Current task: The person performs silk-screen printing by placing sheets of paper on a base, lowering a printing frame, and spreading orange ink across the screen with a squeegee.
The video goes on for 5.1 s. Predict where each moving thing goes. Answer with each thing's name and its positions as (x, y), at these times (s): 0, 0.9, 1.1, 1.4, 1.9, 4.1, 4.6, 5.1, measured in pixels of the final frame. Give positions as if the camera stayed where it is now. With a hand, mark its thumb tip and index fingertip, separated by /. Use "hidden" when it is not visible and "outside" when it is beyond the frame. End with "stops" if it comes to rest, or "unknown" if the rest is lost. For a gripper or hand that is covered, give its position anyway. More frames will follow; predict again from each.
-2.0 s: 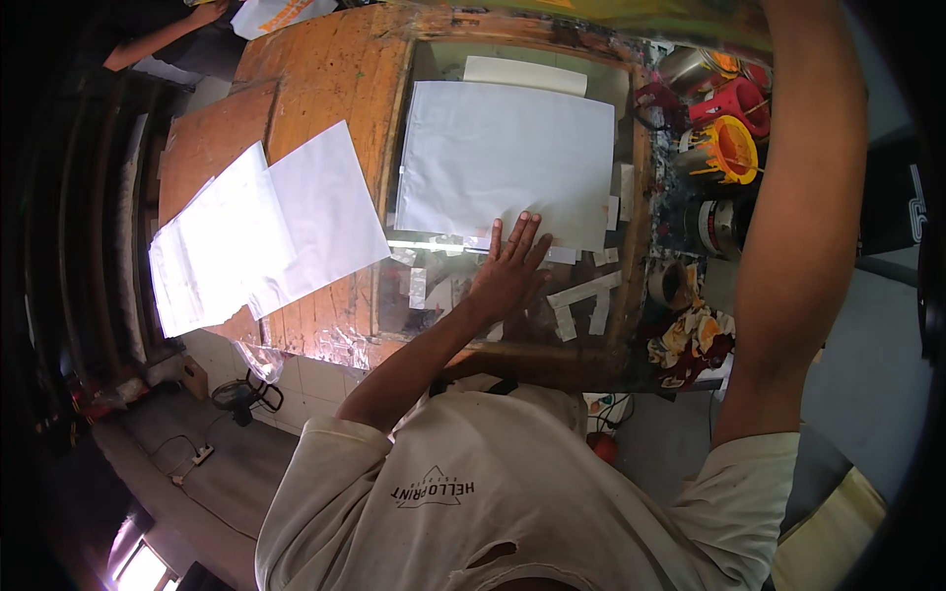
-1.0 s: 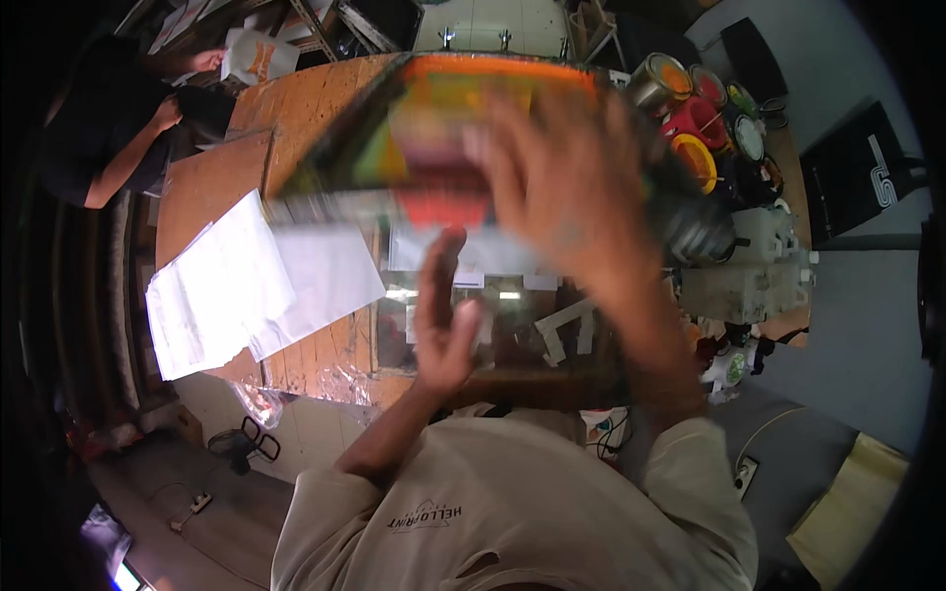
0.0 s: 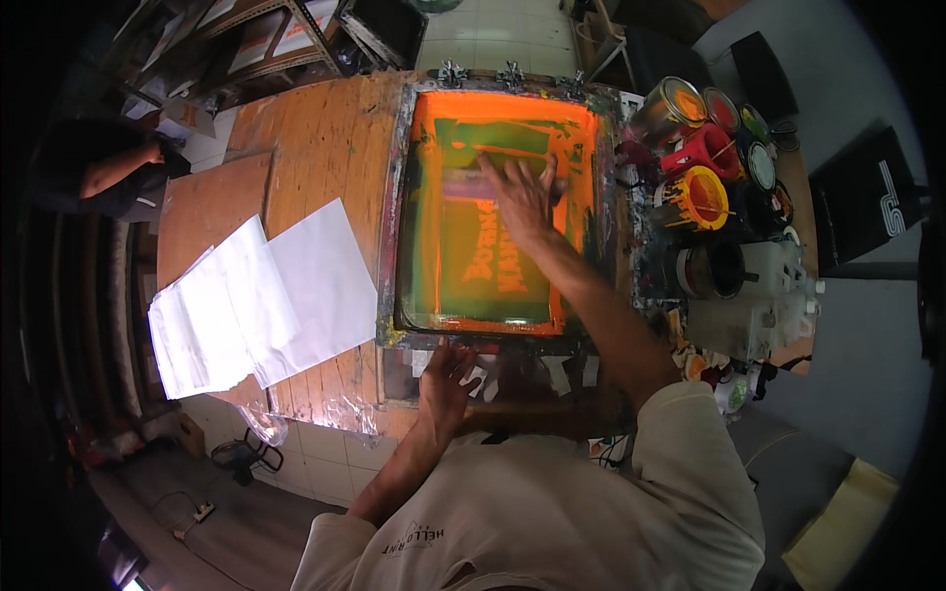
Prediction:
silk-screen printing frame: (503, 211) (492, 216) (491, 220) (499, 217) (455, 77) (538, 53) (515, 59) (488, 68)
wooden squeegee: (500, 185) (501, 241) (494, 322) (494, 246) hidden hidden hidden hidden
white sheet: (501, 320) (501, 320) (501, 320) (501, 320) (497, 234) (133, 182) stops
bunch of white sheets: hidden hidden hidden hidden hidden (184, 333) (168, 356) (153, 380)
left hand: (438, 341)/(459, 348) (447, 340)/(459, 346) (442, 340)/(456, 337) (418, 316)/(436, 308) (419, 231)/(410, 234) (221, 334)/(205, 341) (220, 337)/(209, 334) (172, 326)/(173, 311)
right hand: (505, 191)/(484, 151) (513, 250)/(488, 217) (504, 328)/(488, 291) (479, 261)/(501, 185) outside/(577, 5) outside unknown

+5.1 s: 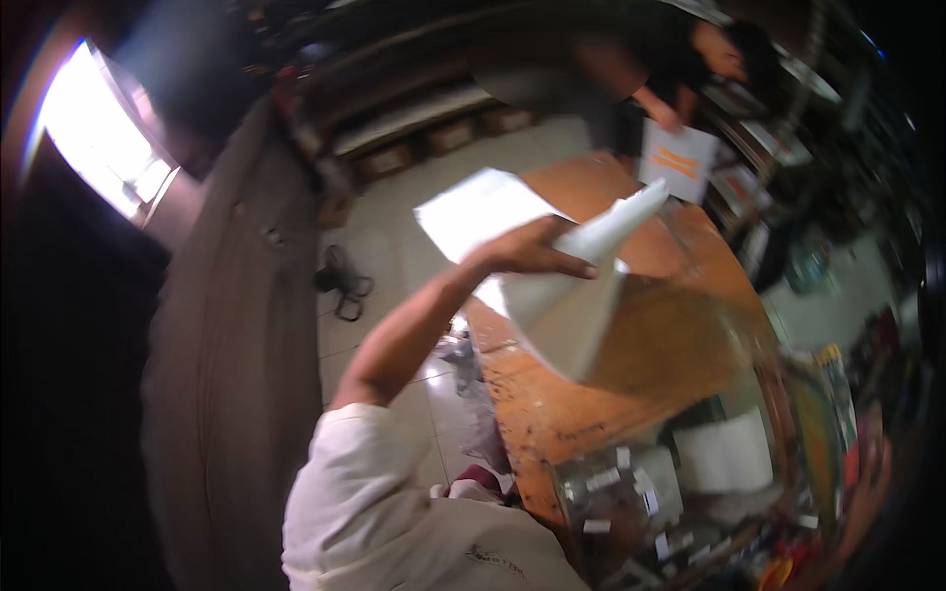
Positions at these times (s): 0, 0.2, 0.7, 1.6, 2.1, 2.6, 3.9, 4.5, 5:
silk-screen printing frame: (819, 425) (817, 423) (827, 428) (830, 427) (827, 433) (820, 434) (831, 439) (829, 476) (823, 474)
wooden squeegee: hidden (863, 426) (868, 427) (874, 417) (878, 431) (873, 451) (863, 447) hidden hidden
white sheet: hidden hidden hidden hidden hidden hidden (657, 370) (701, 459) (700, 471)
bunch of white sheets: (576, 281) (556, 259) (577, 241) (665, 289) (599, 313) (585, 315) (586, 290) stops
left hand: (580, 260)/(570, 242) (554, 232)/(554, 206) (557, 206)/(572, 170) (776, 282)/(752, 245) (583, 260)/(554, 249) (581, 249)/(558, 218) (646, 432)/(648, 410) (670, 534)/(694, 511) (642, 539)/(670, 516)

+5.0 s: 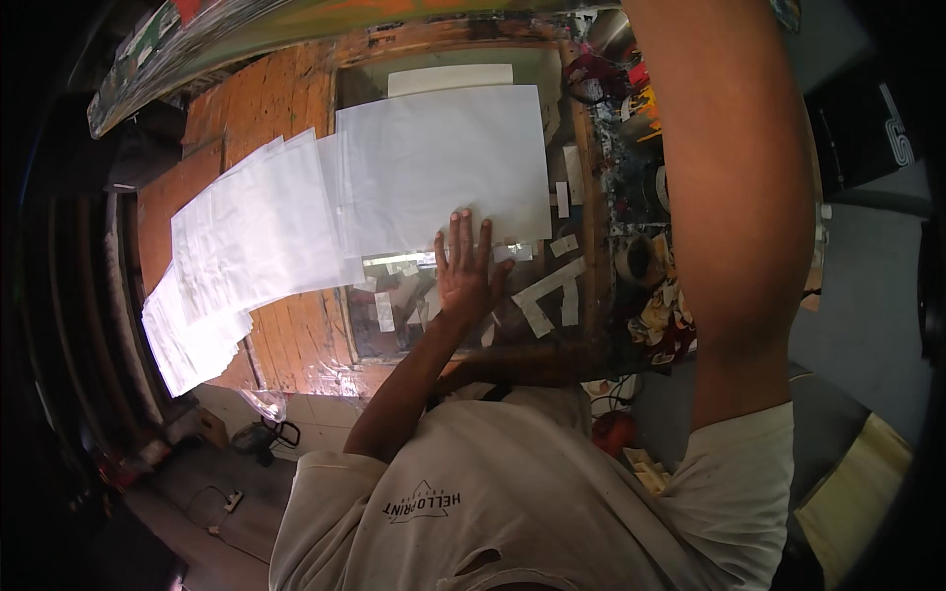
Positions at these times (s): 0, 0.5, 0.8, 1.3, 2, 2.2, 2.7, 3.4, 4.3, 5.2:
silk-screen printing frame: (370, 18) (365, 20) (372, 14) (348, 38) (388, 25) (402, 169) (443, 156) (446, 151) (318, 123) outside
wooden squeegee: hidden hidden hidden hidden hidden (397, 217) (456, 253) (442, 61) (337, 73) hidden
white sheet: (443, 167) (447, 170) (450, 169) (451, 170) (450, 174) (450, 174) hidden hidden (419, 203) (255, 205)
left hand: (508, 264)/(488, 222) (510, 274)/(493, 233) (514, 277)/(498, 237) (518, 278)/(503, 237) (417, 231)/(398, 204) (345, 315)/(368, 264) (409, 292)/(427, 288) (409, 293)/(424, 303) (324, 184)/(340, 188) (266, 237)/(249, 234)
right hand: outside outside outside outside outside (395, 211)/(383, 149) (463, 250)/(432, 214) (447, 76)/(426, 39) (329, 92)/(356, 6) unknown

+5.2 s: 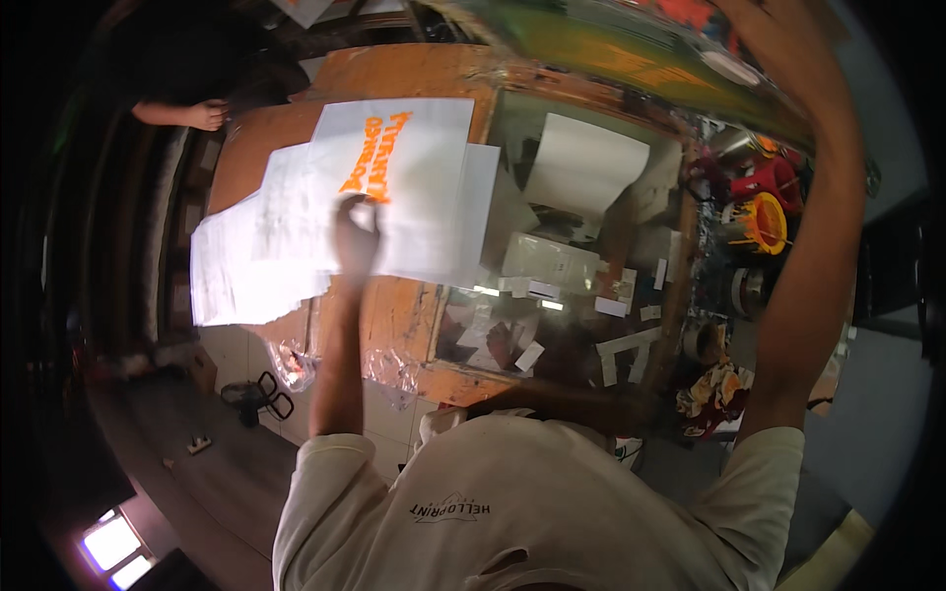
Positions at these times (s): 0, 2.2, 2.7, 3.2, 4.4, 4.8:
silk-screen printing frame: (650, 52) hidden hidden (730, 135) (576, 197) (579, 206)
wooden squeegee: hidden hidden hidden hidden (576, 107) (573, 285)
white sheet: (392, 177) (464, 10) stops
left hand: (376, 212)/(359, 202) (594, 330)/(594, 291) (596, 332)/(594, 291) (598, 334)/(599, 295) (507, 325)/(523, 331) (517, 319)/(526, 319)

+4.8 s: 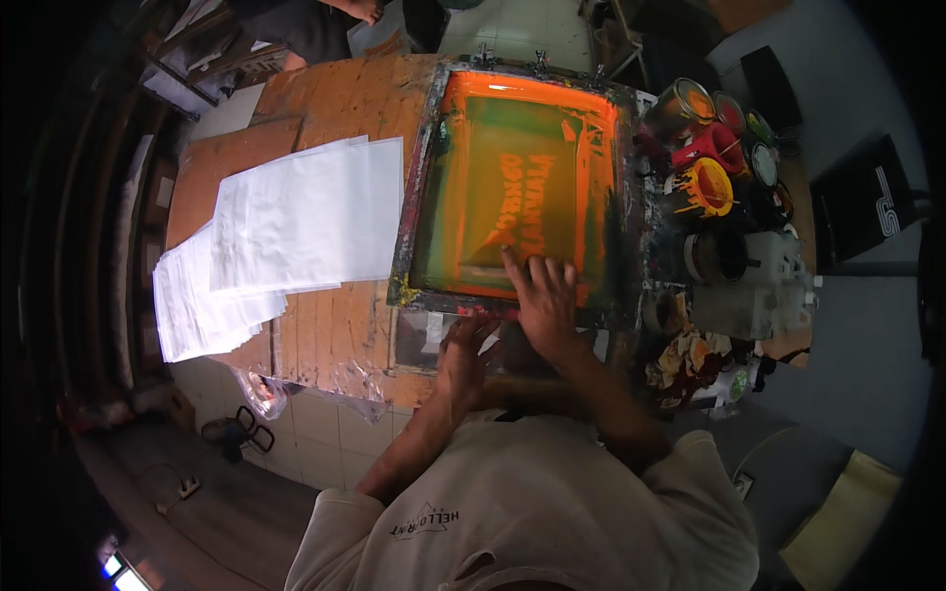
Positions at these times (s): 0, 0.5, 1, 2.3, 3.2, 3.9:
silk-screen printing frame: (517, 195) (517, 197) (521, 189) (533, 178) (543, 10) (536, 37)
wooden squeegee: (520, 272) (514, 279) (522, 152) (535, 229) hidden outside
white sheet: hidden hidden hidden hidden (394, 190) (226, 169)
left hand: (471, 313)/(481, 313) (460, 311)/(477, 309) (460, 310)/(475, 317) (468, 278)/(484, 268) (305, 191)/(294, 192) (380, 259)/(378, 255)
right hand: (525, 278)/(510, 243) (518, 282)/(501, 247) (526, 155)/(507, 119) (517, 248)/(533, 181) outside outside

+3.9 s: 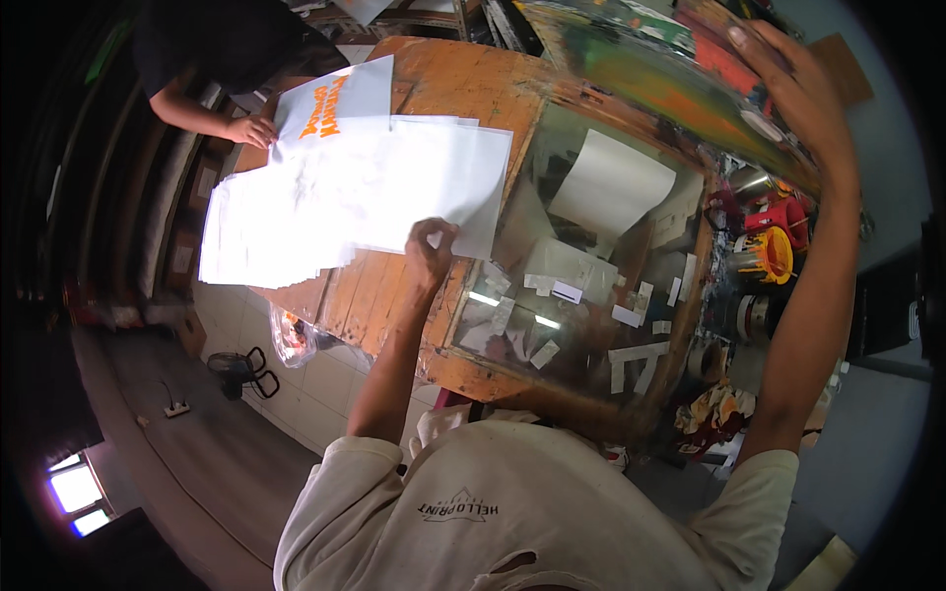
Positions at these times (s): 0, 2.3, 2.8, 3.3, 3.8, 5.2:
silk-screen printing frame: (680, 81) (689, 106) (692, 101) hidden hidden (608, 210)
wooden squeegee: (724, 27) hidden hidden hidden hidden (619, 147)
white sheet: (429, 189) (599, 230) (597, 230) (596, 230) (614, 231) hidden
left hand: (463, 239)/(461, 236) (597, 338)/(611, 305) unknown
right hand: (741, 36)/(749, 29) (738, 74)/(736, 71) (742, 72)/(739, 70) unknown

